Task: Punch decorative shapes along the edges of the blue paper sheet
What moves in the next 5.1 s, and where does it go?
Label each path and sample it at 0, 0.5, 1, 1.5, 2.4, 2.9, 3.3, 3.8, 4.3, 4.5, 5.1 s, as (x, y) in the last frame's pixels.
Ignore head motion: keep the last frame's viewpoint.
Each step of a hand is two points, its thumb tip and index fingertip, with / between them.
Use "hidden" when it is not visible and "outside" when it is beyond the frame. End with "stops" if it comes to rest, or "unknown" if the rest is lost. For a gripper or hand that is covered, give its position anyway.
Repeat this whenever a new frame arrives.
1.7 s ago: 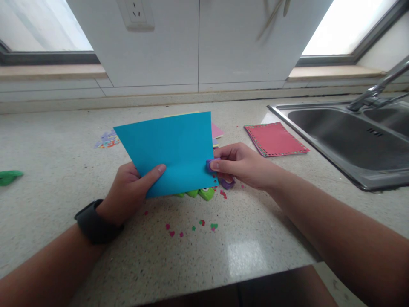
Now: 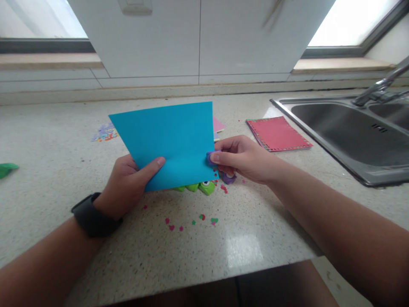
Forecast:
blue paper sheet: (170, 146) (170, 146) (170, 145) (170, 146) (164, 142) (165, 141) (165, 141) (144, 130) (149, 133) (148, 130) (169, 146)
purple craft punch: (213, 158) (212, 158) (212, 159) (228, 143) (247, 149) (246, 159) (247, 163) hidden hidden hidden hidden
purple craft punch: hidden hidden hidden hidden hidden hidden hidden (205, 154) (205, 154) (205, 154) (223, 139)
left hand: (166, 158)/(167, 151) (166, 159)/(167, 150) (166, 159)/(167, 148) (165, 158)/(167, 148) (156, 153)/(158, 141) (156, 152)/(157, 141) (157, 152)/(158, 141) (145, 141)/(142, 134) (148, 142)/(146, 133) (148, 142)/(146, 133) (159, 153)/(161, 143)
right hand: (209, 157)/(220, 167) (208, 160)/(220, 167) (207, 161)/(220, 167) (225, 137)/(225, 149) (243, 144)/(246, 152) (241, 157)/(242, 160) (240, 160)/(239, 154) (225, 173)/(215, 158) (224, 160)/(220, 155) (212, 161)/(208, 150) (221, 146)/(228, 138)

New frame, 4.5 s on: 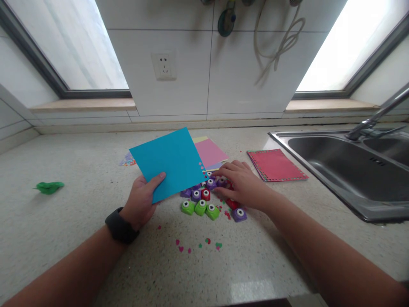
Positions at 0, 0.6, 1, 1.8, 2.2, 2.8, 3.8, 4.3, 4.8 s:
blue paper sheet: (169, 164) (183, 176) (185, 178) (184, 179) (184, 179) stops
purple craft punch: (211, 183) (225, 173) (226, 174) (225, 177) (223, 181) (224, 183) (219, 190) stops
left hand: (169, 173)/(166, 165) (176, 182)/(176, 173) (179, 186)/(180, 179) (179, 187)/(180, 179) (179, 188)/(180, 179) (181, 191)/(181, 185) stops
right hand: (217, 190)/(214, 180) (224, 178)/(230, 172) (227, 177)/(234, 170) (224, 182)/(226, 174) (221, 187)/(225, 178) (222, 187)/(220, 181) (217, 189)/(220, 196) stops

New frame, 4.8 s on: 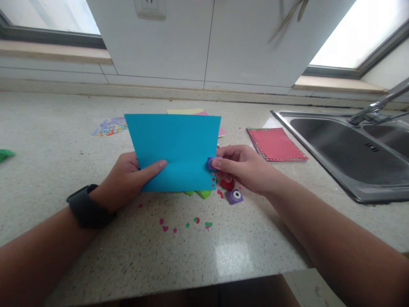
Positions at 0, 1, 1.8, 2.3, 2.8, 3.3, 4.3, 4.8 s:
blue paper sheet: (174, 153) (175, 152) (171, 148) (173, 150) (168, 147) (127, 120) (146, 134) (159, 147)
purple craft punch: (213, 164) (214, 166) (221, 157) (218, 170) stops
red craft punch: hidden hidden hidden hidden hidden (193, 152) (224, 126) (251, 127)
left hand: (167, 163)/(169, 156) (167, 163)/(169, 154) (162, 157)/(165, 149) (161, 157)/(165, 150) (155, 154)/(160, 148) (128, 132)/(133, 125) (135, 140)/(140, 133) (154, 153)/(154, 152)
right hand: (211, 162)/(216, 171) (208, 168)/(218, 172) (220, 154)/(218, 155) (212, 173)/(212, 172) (223, 158)/(215, 155) (224, 150)/(217, 143) (218, 140)/(217, 118) (241, 153)/(249, 121)

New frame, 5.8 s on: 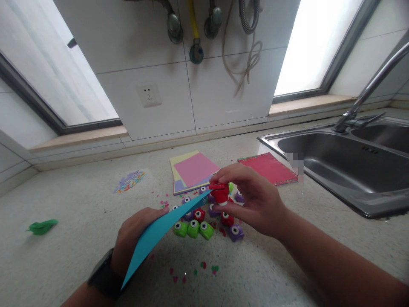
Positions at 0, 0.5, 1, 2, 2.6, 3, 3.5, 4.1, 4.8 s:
blue paper sheet: (160, 228) (162, 229) (165, 222) (178, 208) (180, 211) (179, 209) stops
red craft punch: (220, 192) (216, 196) (213, 195) (206, 200) (206, 204) (206, 205) (204, 206) stops
left hand: (158, 230)/(163, 215) (158, 224)/(164, 211) (158, 221)/(166, 213) (169, 212)/(173, 209) (167, 210)/(174, 207) stops
right hand: (217, 210)/(220, 184) (218, 208)/(210, 188) (212, 215)/(207, 190) (203, 202)/(205, 204) (202, 204)/(210, 211) (201, 204)/(210, 210) (200, 205)/(210, 211) (199, 207)/(211, 213) (198, 208)/(212, 212)

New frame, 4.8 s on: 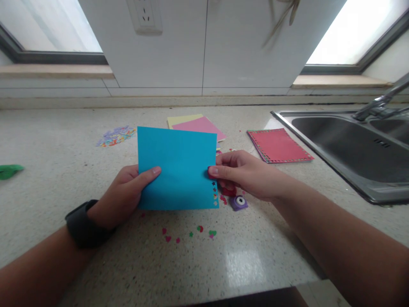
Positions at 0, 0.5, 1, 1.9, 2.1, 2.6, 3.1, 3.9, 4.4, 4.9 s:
blue paper sheet: (178, 169) (178, 168) (176, 168) (175, 167) (175, 168) (179, 169) (175, 170) (150, 147) (157, 154) (146, 136)
red craft punch: (213, 172) (212, 172) (210, 170) (221, 156) (221, 159) (221, 166) (221, 173) stops
green craft punch: hidden hidden hidden hidden hidden hidden hidden (205, 197) (216, 158) (233, 132)
left hand: (164, 167)/(172, 168) (164, 167)/(171, 167) (163, 168)/(171, 167) (160, 166)/(168, 163) (160, 168)/(168, 165) (162, 167)/(171, 168) (157, 167)/(169, 165) (136, 147)/(145, 144) (141, 153)/(150, 151) (135, 156)/(139, 158)
right hand: (206, 171)/(222, 179) (206, 171)/(220, 179) (205, 170)/(217, 179) (219, 151)/(218, 158) (216, 160)/(214, 159) (215, 173)/(221, 171) (220, 162)/(216, 161) (202, 213)/(203, 192) (219, 168)/(216, 157) (237, 137)/(236, 132)

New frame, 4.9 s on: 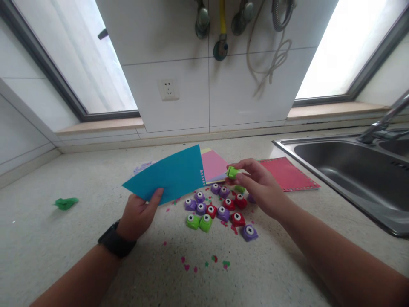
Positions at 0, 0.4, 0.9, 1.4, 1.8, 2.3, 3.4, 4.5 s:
blue paper sheet: (169, 175) (170, 197) (173, 207) (172, 207) (172, 207) (174, 210) hidden (190, 200)
green craft punch: (233, 172) (239, 179) (235, 193) (236, 199) (238, 202) (240, 200) (234, 195) (232, 185)
left hand: (162, 191)/(163, 192) (165, 200)/(173, 196) (167, 206)/(174, 197) (166, 205)/(172, 195) (166, 205)/(172, 195) (169, 209)/(173, 196) unknown
right hand: (236, 175)/(236, 170) (236, 192)/(239, 170) (231, 205)/(234, 186) (232, 214)/(234, 191) (233, 219)/(235, 192) (233, 218)/(236, 192) (232, 210)/(229, 192) (229, 192)/(228, 182)

